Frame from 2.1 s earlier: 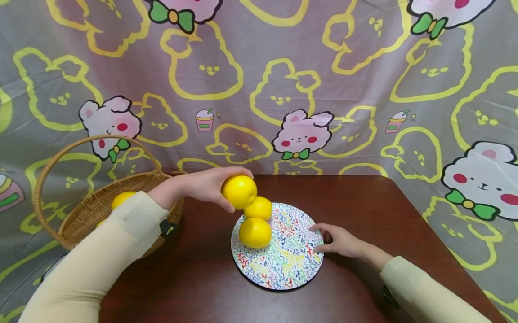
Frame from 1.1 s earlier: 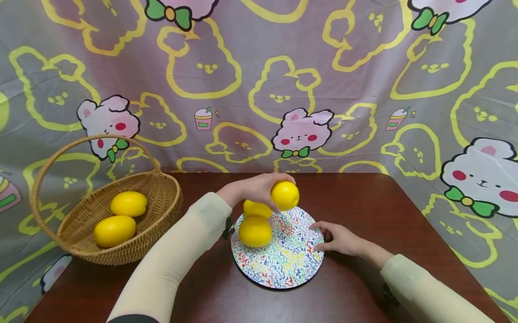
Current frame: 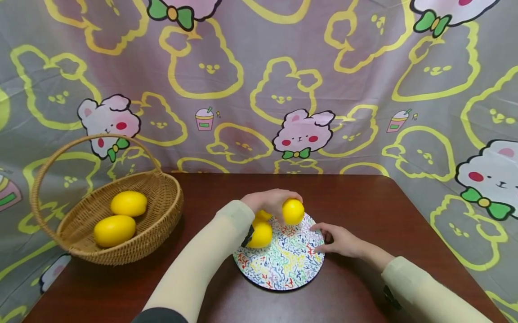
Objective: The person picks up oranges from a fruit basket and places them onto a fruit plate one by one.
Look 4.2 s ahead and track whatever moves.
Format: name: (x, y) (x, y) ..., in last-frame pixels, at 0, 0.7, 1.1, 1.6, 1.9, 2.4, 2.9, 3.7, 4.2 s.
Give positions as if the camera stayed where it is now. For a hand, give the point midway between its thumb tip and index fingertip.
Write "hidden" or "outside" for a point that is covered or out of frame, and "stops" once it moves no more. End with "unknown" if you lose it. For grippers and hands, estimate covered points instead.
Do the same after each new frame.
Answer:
left hand: (293, 214) (292, 216) (291, 215) (283, 208) (271, 208) (239, 201) (191, 197) (147, 205) (134, 219)

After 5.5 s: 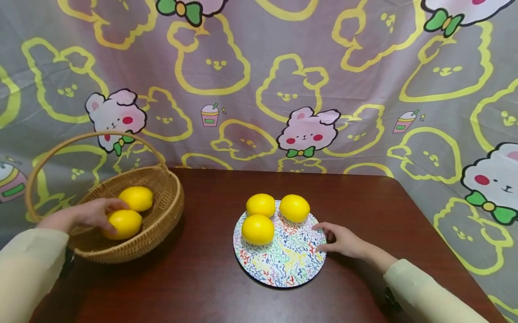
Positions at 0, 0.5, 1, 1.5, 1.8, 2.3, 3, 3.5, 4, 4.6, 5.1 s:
yellow citrus fruit: (122, 224) (130, 226) (134, 226) (133, 219) (137, 210) (147, 196) (190, 187) (240, 191) (275, 201) (295, 220) (295, 228)
left hand: (121, 222) (132, 225) (135, 227) (136, 220) (141, 211) (151, 196) (194, 189) (243, 193) (276, 204) (299, 222) (298, 231)

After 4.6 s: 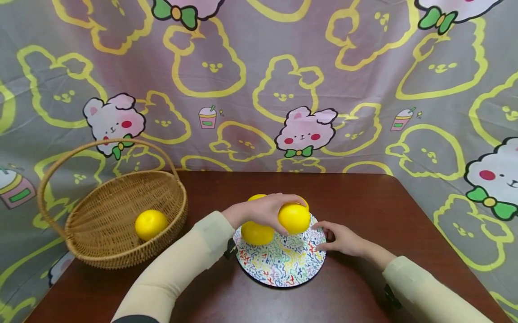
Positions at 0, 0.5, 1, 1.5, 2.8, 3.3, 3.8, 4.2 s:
yellow citrus fruit: (294, 219) (293, 227) (294, 231) (292, 232) (287, 239) stops
left hand: (297, 222) (296, 230) (296, 234) (295, 234) (275, 229) (236, 222) (199, 208) (169, 203)

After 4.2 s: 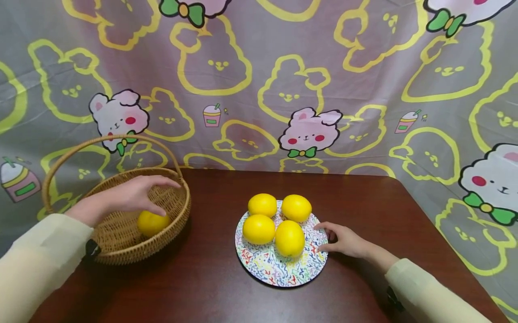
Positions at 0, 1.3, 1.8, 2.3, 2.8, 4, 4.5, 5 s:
yellow citrus fruit: (153, 221) (153, 221) (154, 222) (155, 224) (154, 223) (157, 197) (161, 187) (166, 181)
left hand: (173, 201) (161, 212) (159, 220) (160, 229) (159, 229) (161, 202) (166, 193) (174, 185)

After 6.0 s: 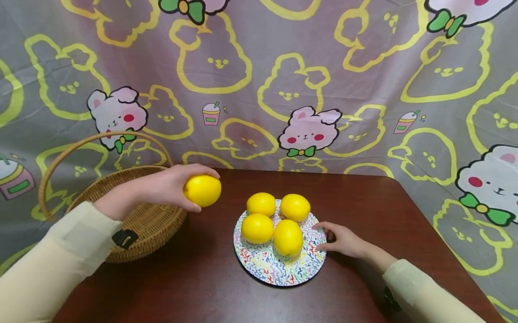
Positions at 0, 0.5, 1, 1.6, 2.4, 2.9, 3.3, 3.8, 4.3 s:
yellow citrus fruit: (202, 190) (223, 201) (239, 217) (253, 237) (264, 260) stops
left hand: (208, 195) (229, 207) (245, 223) (259, 243) (270, 266) (271, 267) (271, 264) (271, 264) (267, 262)

